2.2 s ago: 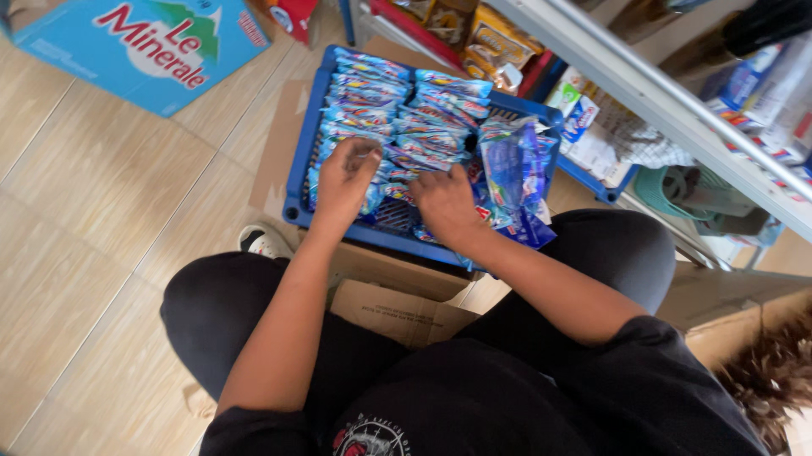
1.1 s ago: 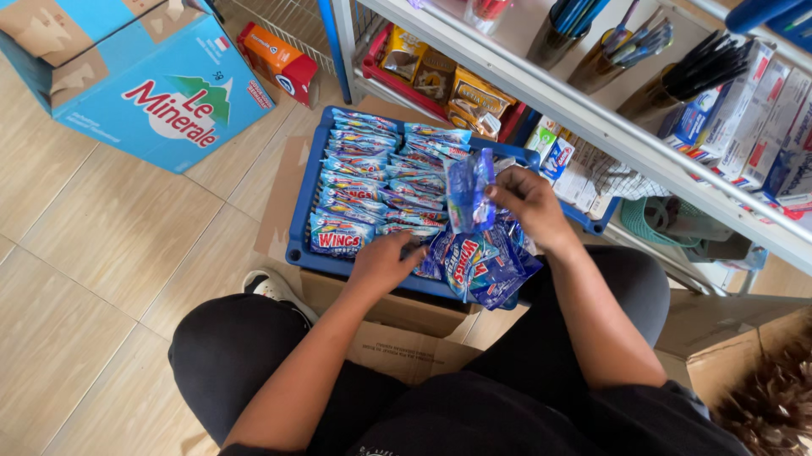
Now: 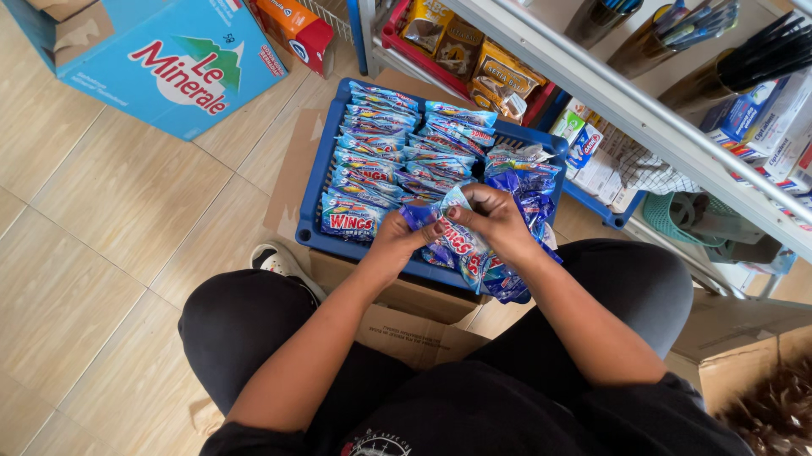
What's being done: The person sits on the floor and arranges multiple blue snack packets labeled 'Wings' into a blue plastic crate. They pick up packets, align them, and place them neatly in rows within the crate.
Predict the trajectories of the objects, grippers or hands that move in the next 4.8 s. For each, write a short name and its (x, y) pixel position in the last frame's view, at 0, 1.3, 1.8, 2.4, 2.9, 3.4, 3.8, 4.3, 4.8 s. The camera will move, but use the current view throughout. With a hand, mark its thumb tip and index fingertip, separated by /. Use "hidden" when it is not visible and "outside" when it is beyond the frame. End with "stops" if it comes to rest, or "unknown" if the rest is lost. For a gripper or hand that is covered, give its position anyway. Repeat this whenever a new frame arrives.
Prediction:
blue Wings packet: (440, 218) (413, 222) (434, 229) hidden hidden hidden hidden hidden hidden
blue Wings packet: hidden (511, 227) (482, 235) (433, 220) (423, 225) (403, 222) (408, 219) (416, 227) (425, 235)
left hand: (440, 229)/(439, 222) (409, 216)/(408, 212) (415, 218)/(417, 216) (421, 213)/(422, 205) (360, 177)/(360, 166) (373, 183)/(375, 173) (383, 188)/(383, 179) (392, 189)/(385, 176) (404, 200)/(394, 184)
right hand: (451, 212)/(450, 207) (427, 231)/(422, 211) (486, 241)/(499, 215) (446, 230)/(449, 200) (430, 236)/(431, 215) (404, 231)/(402, 227) (403, 238)/(399, 234) (382, 260)/(382, 210) (480, 251)/(473, 198)

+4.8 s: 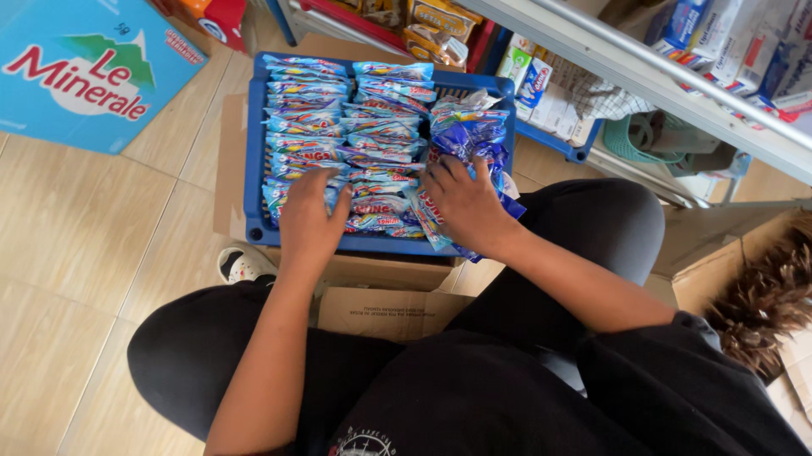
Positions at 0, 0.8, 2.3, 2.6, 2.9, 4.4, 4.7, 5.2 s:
blue Wings packet: (441, 203) (399, 181) (369, 218) (364, 210) (375, 211) hidden hidden hidden
blue Wings packet: hidden (469, 138) (469, 138) (469, 138) (460, 144) (393, 211) (414, 158) (371, 206)
left hand: (347, 189)/(333, 173) (382, 227)/(372, 214) (353, 235)/(353, 232) (352, 222)/(348, 211) (340, 200)/(333, 187) (382, 215)/(381, 202) (367, 216)/(358, 200) (356, 240)/(359, 239)
right hand: (440, 225)/(422, 171) (431, 191)/(440, 172) (394, 224)/(391, 220) (387, 232)/(385, 222) (471, 178)/(485, 124) (405, 200)/(400, 179) (438, 159)/(436, 124) (393, 208)/(385, 193)

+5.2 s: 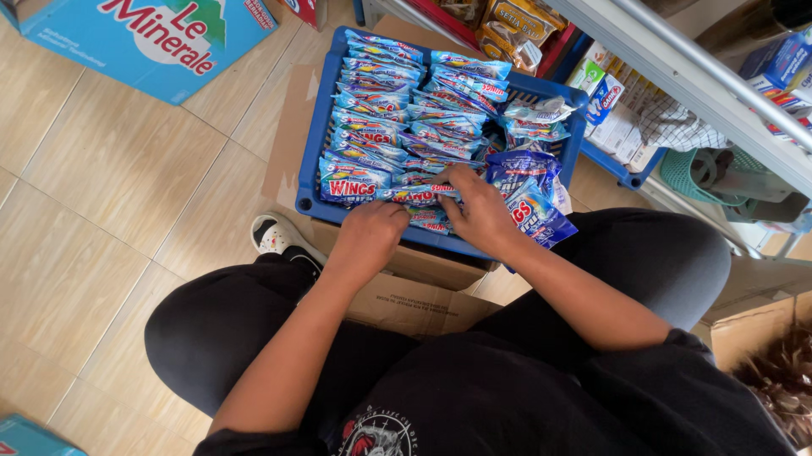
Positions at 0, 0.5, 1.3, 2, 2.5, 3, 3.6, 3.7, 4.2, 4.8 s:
bunch of blue Wings packets: (533, 209) (533, 209) (533, 209) (514, 219) (513, 219) (390, 137) (351, 142) (351, 139) (333, 156) (333, 156)
white Ekonomi packet: hidden hidden hidden hidden hidden (534, 158) (513, 181) (508, 165) (418, 125) (418, 125)
left hand: (398, 226)/(401, 225) (408, 226)/(409, 197) (392, 204)/(403, 199) (408, 195)/(400, 177) (408, 197)/(399, 180) (397, 171)/(360, 128) (403, 193)/(385, 162) (402, 191)/(384, 159) (391, 180)/(355, 136) (401, 192)/(380, 154)
right hand: (441, 200)/(436, 183) (435, 217)/(432, 201) (432, 214)/(428, 201) (506, 210)/(542, 156) (511, 203)/(517, 167) (402, 123)/(412, 87) (524, 177)/(511, 159) (517, 161)/(514, 138) (471, 136)/(483, 118) (490, 210)/(499, 176)

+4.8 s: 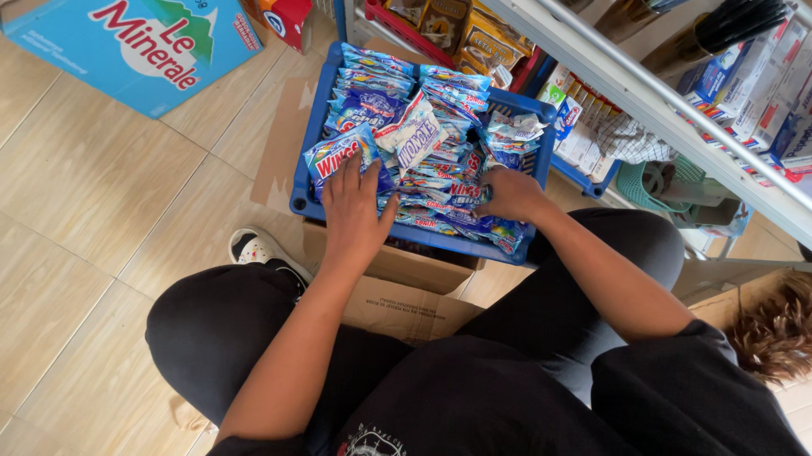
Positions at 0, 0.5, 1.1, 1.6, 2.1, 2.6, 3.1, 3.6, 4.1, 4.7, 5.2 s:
blue Wings packet: (467, 196) (474, 169) (466, 209) (461, 209) hidden hidden hidden hidden hidden hidden hidden
blue Wings Biru packet: hidden hidden hidden hidden (480, 217) (478, 129) (437, 130) (441, 135) (435, 137) (415, 155) (415, 155)
crumpled white and blue packet: (514, 132) (514, 132) (514, 132) (514, 132) (514, 132) (509, 134) (505, 136) (502, 138) (535, 110) (436, 115) (424, 116)
left hand: (396, 198)/(376, 161) (400, 191)/(373, 154) (398, 200)/(377, 162) (395, 199)/(376, 161) (396, 199)/(378, 163) (396, 194)/(373, 156) (390, 178)/(362, 144) (393, 183)/(362, 145) (399, 183)/(368, 144) (402, 183)/(371, 144) (407, 190)/(386, 147)
right hand: (477, 219)/(484, 187) (489, 160)/(491, 148) (470, 235)/(469, 193) (472, 233)/(468, 205) (489, 230)/(478, 206) (491, 158)/(490, 136) (405, 200)/(397, 153) (497, 162)/(498, 129) (549, 104)/(553, 98) (461, 136)/(451, 83) (492, 174)/(494, 146)

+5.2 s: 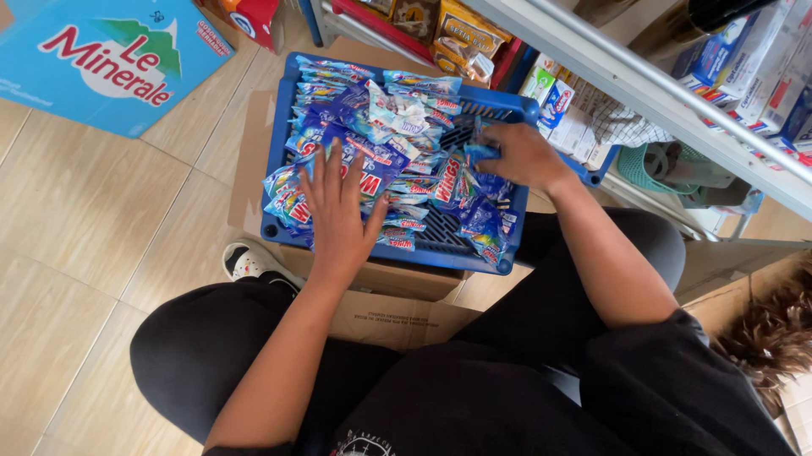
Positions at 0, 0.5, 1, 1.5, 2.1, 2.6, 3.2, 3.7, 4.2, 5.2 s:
blue Wings packet: (483, 155) (419, 192) (415, 191) (412, 189) (399, 205) (416, 223) (382, 211) (351, 166) (344, 158) (344, 158)
blue Wings packet: hidden (489, 138) (476, 146) (491, 144) (426, 194) (399, 197) (415, 186) (431, 158) (430, 166) (426, 189)
left hand: (386, 195)/(359, 154) (421, 195)/(397, 160) (409, 201)/(400, 175) (401, 195)/(392, 171) (412, 208)/(411, 196) (411, 201)/(408, 186) (388, 190)/(386, 175) (334, 149)/(314, 134) (367, 166)/(330, 129) (410, 190)/(423, 194)
right hand: (479, 170)/(478, 140) (438, 192)/(429, 186) (489, 168)/(468, 149) (498, 152)/(493, 135) (424, 222)/(437, 193) (422, 203)/(432, 194) (419, 180)/(417, 167) (431, 164)/(442, 139) (427, 170)/(434, 141) (432, 152)/(437, 155)

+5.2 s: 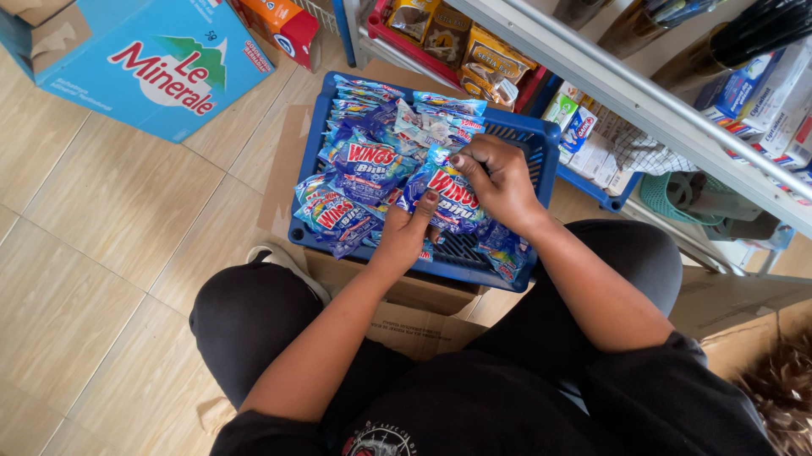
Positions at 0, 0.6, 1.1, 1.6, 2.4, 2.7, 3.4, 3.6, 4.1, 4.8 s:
blue Wings packet: (447, 194) (504, 140) (493, 138) (507, 138) stops
blue Wings packet: (481, 197) (481, 197) (481, 197) (474, 195) (495, 187) (501, 162) (497, 160) stops
blue Wings packet: (505, 253) (505, 253) (505, 253) (505, 253) (505, 253) (505, 253) (505, 253) (505, 253) (507, 243) (450, 208)
left hand: (432, 195)/(443, 200) (446, 228)/(448, 219) (449, 231)/(449, 220) (447, 229)/(447, 216) (393, 193)/(392, 176) (392, 193)/(391, 177) (398, 193)/(395, 177) (396, 193)/(394, 178) (397, 193)/(395, 178) (425, 221)/(430, 192)
right hand: (453, 161)/(458, 163) (517, 135)/(516, 131) (504, 136)/(507, 125) (479, 190)/(477, 169) (512, 177)/(515, 164) (527, 155)/(533, 147) (532, 151)/(529, 140) (531, 156)/(531, 140) (495, 239)/(508, 207) (453, 232)/(446, 216)

